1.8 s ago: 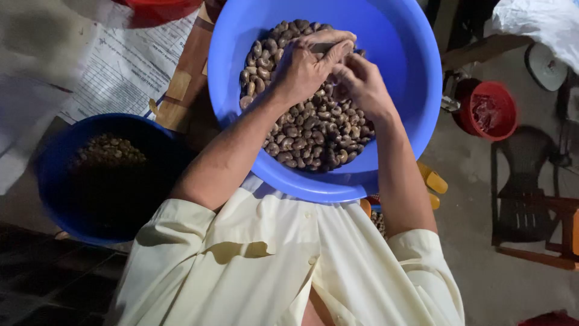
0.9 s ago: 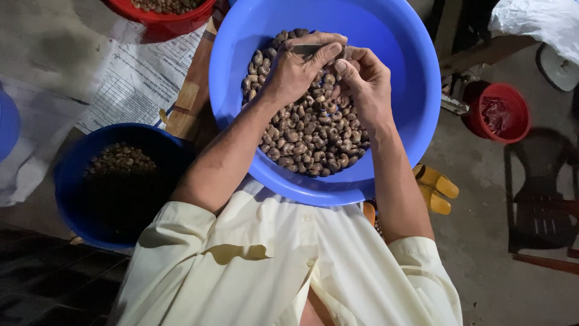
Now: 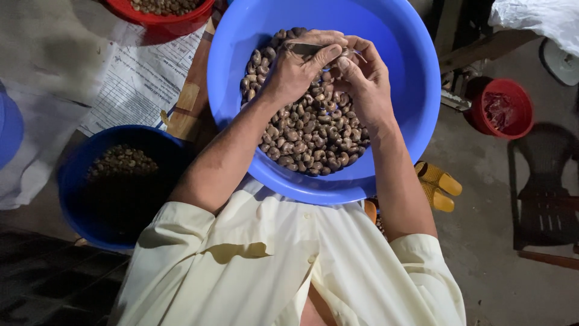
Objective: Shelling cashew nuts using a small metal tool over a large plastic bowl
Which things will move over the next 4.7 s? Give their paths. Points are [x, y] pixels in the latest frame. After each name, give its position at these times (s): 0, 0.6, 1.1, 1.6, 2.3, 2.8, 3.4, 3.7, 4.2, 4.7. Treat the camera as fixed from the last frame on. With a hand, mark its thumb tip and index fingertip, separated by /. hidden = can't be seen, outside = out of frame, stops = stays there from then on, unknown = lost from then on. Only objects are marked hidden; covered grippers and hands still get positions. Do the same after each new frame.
small flat metal blade: [305, 49] [307, 52] [307, 55] [308, 54] [308, 54] [312, 54] [312, 50] [317, 50] [319, 55] [319, 64]
left hand: [338, 49]/[346, 42] [340, 50]/[346, 43] [338, 55]/[346, 47] [340, 55]/[345, 47] [340, 53]/[346, 44] [343, 55]/[348, 51] [338, 50]/[346, 44] [341, 53]/[345, 50] [342, 58]/[346, 57] [334, 62]/[334, 53]
right hand: [340, 59]/[340, 44] [336, 66]/[339, 47] [340, 69]/[336, 41] [337, 65]/[333, 48] [343, 58]/[341, 54] [344, 60]/[343, 45] [466, 136]/[466, 130] [400, 206]/[396, 217] [455, 120]/[456, 110] [315, 105]/[318, 104]

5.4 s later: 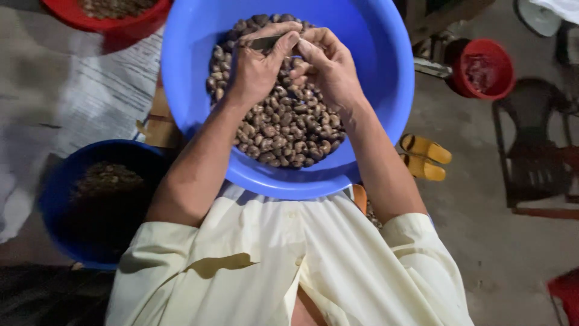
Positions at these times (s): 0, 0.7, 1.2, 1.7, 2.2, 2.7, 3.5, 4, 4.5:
brown cashew nut: [298, 43] [307, 37] [311, 37] [308, 38] [305, 40] [306, 42] [303, 42] [312, 39] [310, 42]
left hand: [294, 34]/[299, 28] [295, 38]/[305, 26] [297, 38]/[309, 28] [296, 35]/[307, 28] [297, 39]/[301, 27] [298, 40]/[305, 31] [298, 44]/[304, 32] [300, 45]/[307, 33] [302, 45]/[310, 36]
right hand: [300, 45]/[305, 42] [314, 38]/[310, 38] [321, 36]/[314, 34] [313, 43]/[317, 38] [299, 48]/[307, 32] [308, 40]/[303, 36] [301, 45]/[294, 40] [315, 40]/[301, 45] [310, 45]/[301, 33]

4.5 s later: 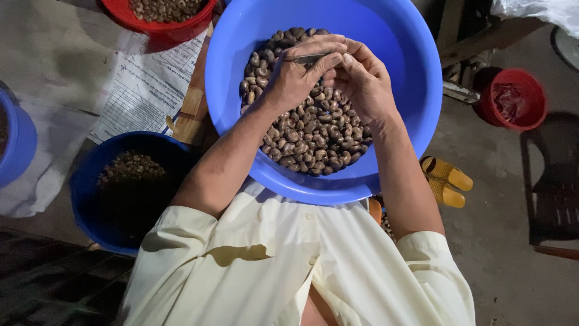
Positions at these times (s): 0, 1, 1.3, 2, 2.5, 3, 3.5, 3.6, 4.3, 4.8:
brown cashew nut: [344, 54] [343, 47] [343, 47] [345, 51] [346, 53] [478, 113] hidden hidden hidden hidden
left hand: [337, 56]/[345, 49] [331, 48]/[338, 38] [331, 50]/[339, 37] [336, 54]/[343, 44] [335, 54]/[342, 46] [311, 67]/[322, 56] unknown
right hand: [344, 57]/[337, 45] [346, 54]/[344, 51] [346, 55]/[345, 52] [344, 54]/[347, 52] [343, 56]/[342, 52] [471, 122]/[475, 120] [409, 236]/[408, 235] [427, 215]/[431, 217] [315, 100]/[312, 86] [327, 58]/[324, 53]

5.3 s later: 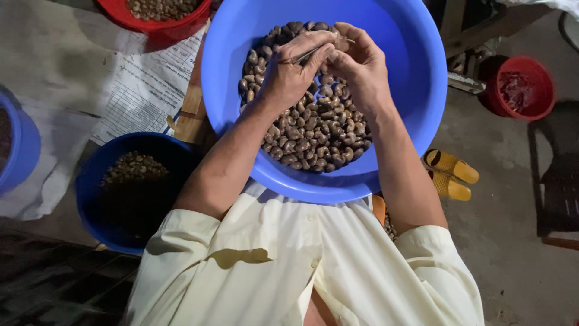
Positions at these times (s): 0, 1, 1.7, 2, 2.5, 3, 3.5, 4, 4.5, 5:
left hand: [330, 47]/[335, 35] [334, 45]/[341, 41] [331, 45]/[337, 41] [325, 44]/[333, 42] [331, 45]/[339, 38] [336, 49]/[344, 40] [337, 50]/[345, 39] [335, 46]/[344, 37] [333, 43]/[340, 36] [334, 48]/[339, 47]
right hand: [330, 51]/[335, 28] [334, 55]/[341, 32] [335, 63]/[337, 37] [328, 61]/[333, 38] [337, 53]/[331, 49] [342, 56]/[341, 50] [345, 51]/[338, 45] [347, 53]/[337, 46] [353, 49]/[343, 50] [468, 144]/[455, 146]

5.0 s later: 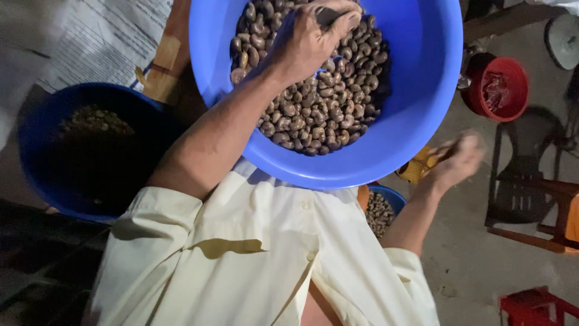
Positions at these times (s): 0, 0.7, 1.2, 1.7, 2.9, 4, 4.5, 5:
small flat metal blade: [327, 15] [334, 26] [329, 28] [327, 27] [320, 13] [319, 11] stops
brown cashew nut: hidden hidden hidden [355, 26] [358, 20] [364, 15] [365, 16] [364, 11]
left hand: [355, 17]/[360, 17] [357, 27]/[357, 26] [350, 25]/[354, 16] [355, 22]/[358, 13] [358, 11]/[365, 4] [358, 12]/[367, 3] [359, 11]/[369, 5] [356, 8]/[366, 0]
right hand: [464, 144]/[450, 144] [470, 141]/[482, 131] [326, 82]/[318, 66] [351, 25]/[342, 20] [354, 25]/[356, 4] [356, 20]/[373, 23] [356, 21]/[375, 23] [359, 19]/[375, 14]

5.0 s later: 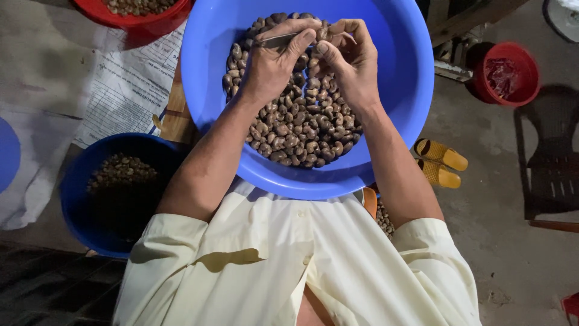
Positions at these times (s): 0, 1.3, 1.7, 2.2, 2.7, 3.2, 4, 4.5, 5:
small flat metal blade: [279, 41] [286, 47] [284, 43] [286, 44] [286, 46] [283, 39] [299, 47] [284, 41] [284, 47]
brown cashew nut: [322, 34] [328, 33] [326, 33] [326, 40] [327, 42] [345, 41] hidden hidden hidden
left hand: [312, 34]/[320, 26] [318, 42]/[324, 33] [314, 37]/[323, 30] [318, 41]/[326, 33] [318, 39]/[326, 33] [311, 37]/[319, 31] [319, 51]/[314, 39] [304, 32]/[310, 23] [302, 35]/[303, 26]
right hand: [319, 43]/[333, 35] [329, 37]/[332, 31] [326, 40]/[324, 24] [320, 42]/[325, 29] [319, 44]/[329, 36] [343, 45]/[349, 39] [412, 193]/[418, 195] [336, 90]/[335, 77] [290, 87]/[292, 91]

